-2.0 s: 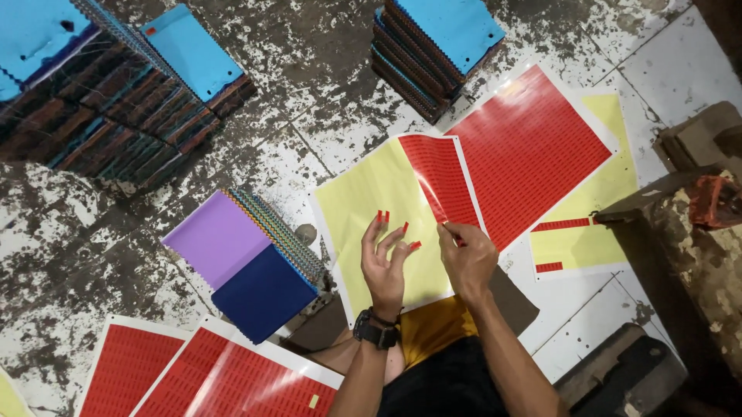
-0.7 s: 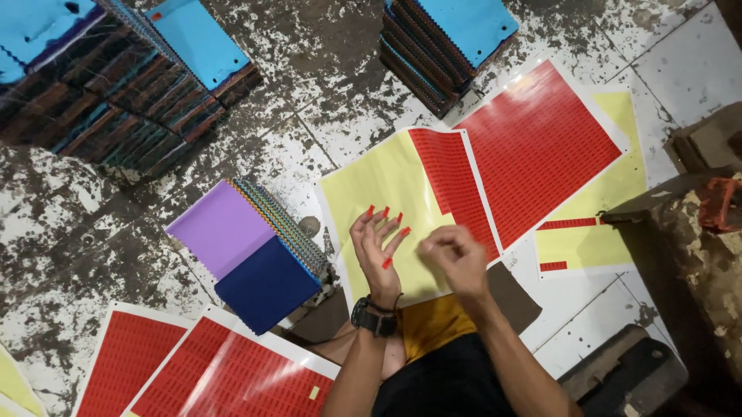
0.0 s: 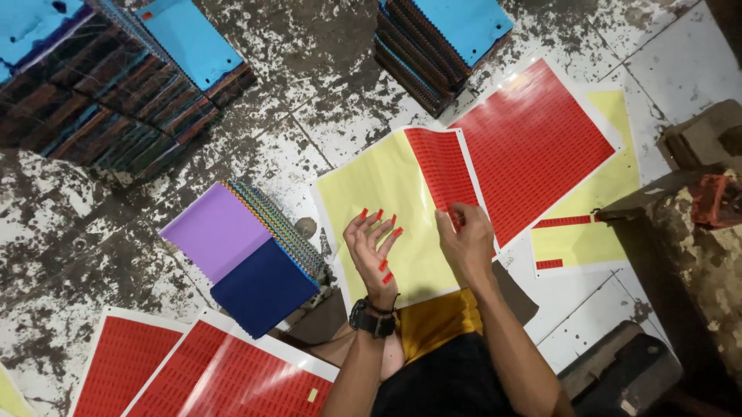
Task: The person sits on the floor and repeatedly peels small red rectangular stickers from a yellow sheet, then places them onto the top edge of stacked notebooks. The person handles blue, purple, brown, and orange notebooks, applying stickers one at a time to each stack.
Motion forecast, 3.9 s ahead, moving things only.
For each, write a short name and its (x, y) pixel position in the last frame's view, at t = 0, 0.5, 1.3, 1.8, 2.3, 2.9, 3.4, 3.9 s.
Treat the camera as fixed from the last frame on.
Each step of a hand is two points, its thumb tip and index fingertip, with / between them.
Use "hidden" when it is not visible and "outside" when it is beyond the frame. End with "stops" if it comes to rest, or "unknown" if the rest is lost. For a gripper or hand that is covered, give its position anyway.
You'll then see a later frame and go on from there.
small red sticker: (398, 232) (394, 228) (194, 325) (158, 337) (161, 253) (170, 239) (172, 238) hidden
small red sticker: (393, 219) (387, 215) hidden hidden hidden hidden hidden (170, 255)
small red sticker: (383, 265) (372, 258) (221, 398) (186, 396) hidden hidden hidden (193, 297)
small red sticker: (387, 278) (376, 272) outside outside hidden hidden hidden (194, 311)
left hand: (358, 230)/(365, 214) (352, 226)/(358, 211) (164, 341)/(213, 299) (115, 359)/(170, 318) (167, 285)/(167, 265) (163, 273)/(172, 246) (164, 273)/(156, 243) (166, 275)/(135, 242)
right hand: (441, 212)/(453, 208) (422, 238)/(427, 234) (261, 268)/(255, 260) (196, 308)/(188, 309) (177, 243)/(174, 243) (191, 232)/(190, 229) (195, 215)/(200, 210) (182, 248)/(174, 246)

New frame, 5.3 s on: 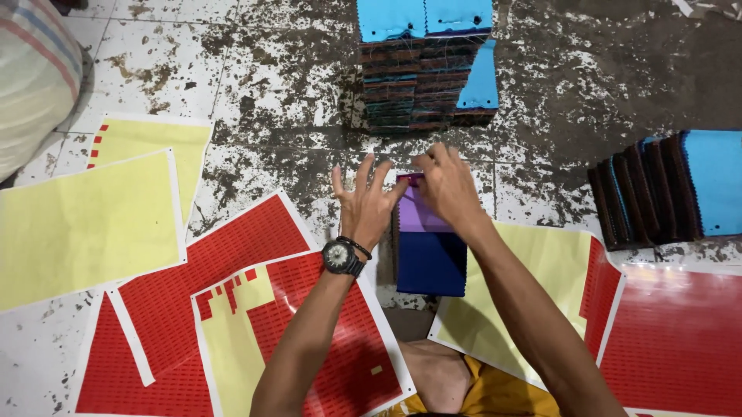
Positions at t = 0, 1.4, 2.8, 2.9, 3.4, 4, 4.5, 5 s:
small red sticker: hidden hidden (378, 185) (381, 184) (395, 181) (403, 186) (403, 183) (403, 180)
small red sticker: hidden hidden (373, 208) (370, 206) (387, 214) hidden hidden hidden
small red sticker: hidden (386, 221) (368, 219) (364, 217) (378, 225) (384, 228) hidden hidden
small red sticker: hidden (377, 230) (364, 227) (361, 226) (373, 231) hidden hidden hidden
left hand: (385, 188)/(399, 187) (386, 195)/(400, 165) (364, 187)/(369, 158) (367, 185)/(370, 157) (382, 187)/(391, 164) (383, 190)/(394, 170) (384, 190)/(402, 183) (376, 189)/(391, 171)
right hand: (420, 184)/(418, 169) (417, 199)/(411, 195) (418, 180)/(425, 187) (417, 193)/(424, 197) (412, 197)/(409, 193) (410, 192)/(407, 189) (409, 187)/(408, 184) (420, 174)/(425, 181)

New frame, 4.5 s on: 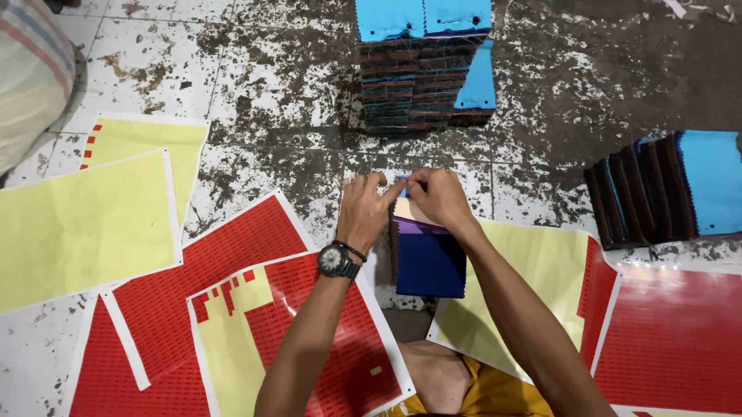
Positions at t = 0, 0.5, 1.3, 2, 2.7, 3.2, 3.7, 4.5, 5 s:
small red sticker: hidden hidden (398, 208) (406, 181) (405, 180) hidden hidden hidden hidden
small red sticker: hidden hidden (391, 220) hidden hidden (393, 212) (405, 184) (406, 181) hidden
left hand: (383, 191)/(400, 184) (374, 190)/(390, 171) (398, 169)/(398, 167) (384, 188)/(399, 184) (365, 186)/(379, 171) (389, 161)/(397, 160) (373, 180)/(381, 176) (383, 186)/(399, 183) (377, 165)/(388, 159)
right hand: (408, 187)/(406, 185) (419, 175)/(423, 181) (405, 210)/(399, 206) (411, 185)/(409, 184) (418, 175)/(422, 184) (406, 212)/(399, 208) (411, 190)/(409, 189) (419, 183)/(419, 176) (407, 213)/(404, 205)

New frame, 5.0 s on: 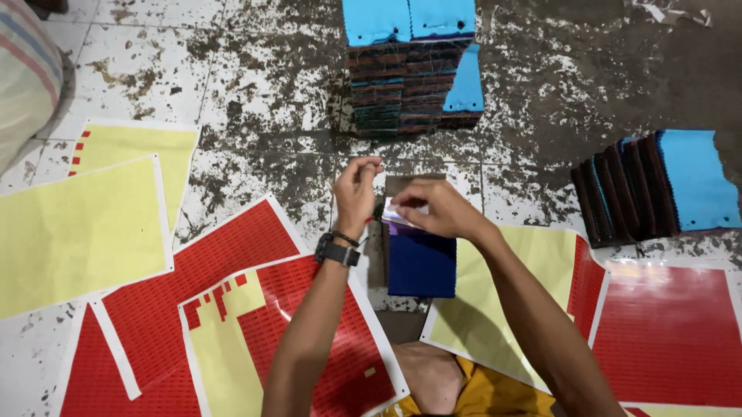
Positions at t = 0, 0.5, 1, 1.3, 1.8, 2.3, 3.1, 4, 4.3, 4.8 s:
small red sticker: (370, 219) (392, 196) (398, 183) (398, 181) (398, 179) hidden hidden hidden hidden hidden
left hand: (369, 167)/(380, 161) (358, 162)/(361, 152) (376, 193)/(389, 189) (375, 191)/(391, 186) (364, 195)/(378, 181) (378, 190)/(397, 193) (394, 204)/(398, 198) (396, 201)/(402, 189) (491, 253)/(502, 246) (553, 333)/(560, 304)
right hand: (399, 214)/(396, 206) (403, 205)/(399, 202) (405, 190)/(403, 188) (404, 195)/(401, 191) (416, 175)/(423, 182) (416, 230)/(412, 207) (432, 262)/(426, 257) (420, 302)/(418, 276) (544, 295)/(556, 278) (567, 318)/(578, 319)

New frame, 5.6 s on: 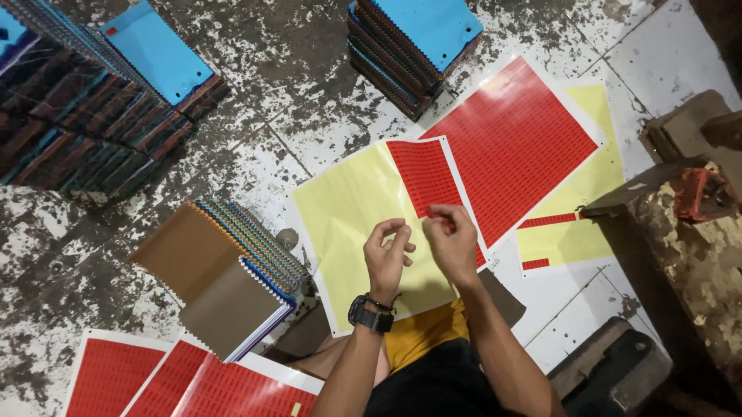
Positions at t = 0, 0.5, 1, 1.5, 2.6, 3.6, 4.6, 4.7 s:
small red sticker: hidden hidden hidden (399, 216) (395, 214) (387, 215) (372, 215) (371, 215)
small red sticker: hidden (410, 220) (406, 212) (385, 206) (380, 199) (373, 202) (362, 203) (361, 202)
small red sticker: hidden hidden hidden hidden (370, 196) (358, 193) (349, 196) (349, 195)
small red sticker: hidden hidden hidden hidden hidden (351, 192) (338, 195) (336, 196)
left hand: (409, 227)/(407, 223) (407, 225)/(406, 223) (418, 226)/(405, 214) (404, 226)/(383, 208) (399, 222)/(369, 201) (379, 216)/(351, 197) (334, 215)/(339, 200) (332, 214)/(338, 201)
right hand: (423, 222)/(428, 209) (417, 221)/(429, 215) (426, 233)/(425, 218) (415, 216)/(425, 210) (406, 215)/(419, 207) (406, 207)/(409, 207) (405, 200)/(408, 201) (403, 202)/(407, 203)

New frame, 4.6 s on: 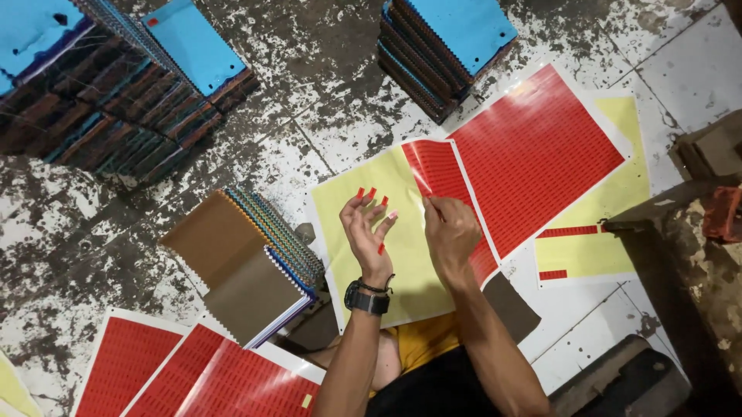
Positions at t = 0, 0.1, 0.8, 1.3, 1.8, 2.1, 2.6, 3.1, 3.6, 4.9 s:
fabric swatch book: (241, 268) (241, 268) (241, 268) (241, 268) (241, 268) (241, 268) (241, 268) (241, 268) (241, 268) (255, 258)
small red sticker: (393, 214) (393, 213) (387, 216) (377, 218) (381, 219) (377, 214) (304, 231) (136, 310) (169, 253) (176, 236)
small red sticker: (384, 202) (383, 201) (379, 206) (369, 207) (374, 208) (368, 203) (290, 213) hidden hidden (132, 261)
small red sticker: (372, 193) (372, 193) (366, 199) (356, 200) (361, 202) (354, 197) (275, 208) hidden hidden hidden
small red sticker: (361, 192) (359, 193) (351, 198) (343, 200) (349, 200) (341, 197) (261, 213) hidden hidden hidden
small red sticker: (380, 248) (379, 247) (372, 249) (362, 250) (367, 250) (358, 247) (297, 297) hidden hidden hidden
small red sticker: hidden hidden (375, 263) (366, 266) (370, 265) (361, 261) (302, 318) hidden hidden hidden
left hand: (356, 211)/(361, 197) (354, 211)/(360, 198) (341, 215)/(352, 202) (331, 217)/(344, 205) (341, 217)/(350, 206) (328, 215)/(341, 202) (248, 247)/(262, 218) (71, 344)/(132, 308) (151, 294)/(151, 275) (148, 286)/(111, 259)
right hand: (426, 201)/(429, 203) (424, 203)/(428, 204) (422, 195)/(432, 192) (422, 197)/(430, 198) (427, 199)/(434, 200) (398, 246)/(403, 238) (333, 261)/(346, 238) (153, 303)/(148, 301) (177, 249)/(176, 250) (187, 226)/(182, 222)

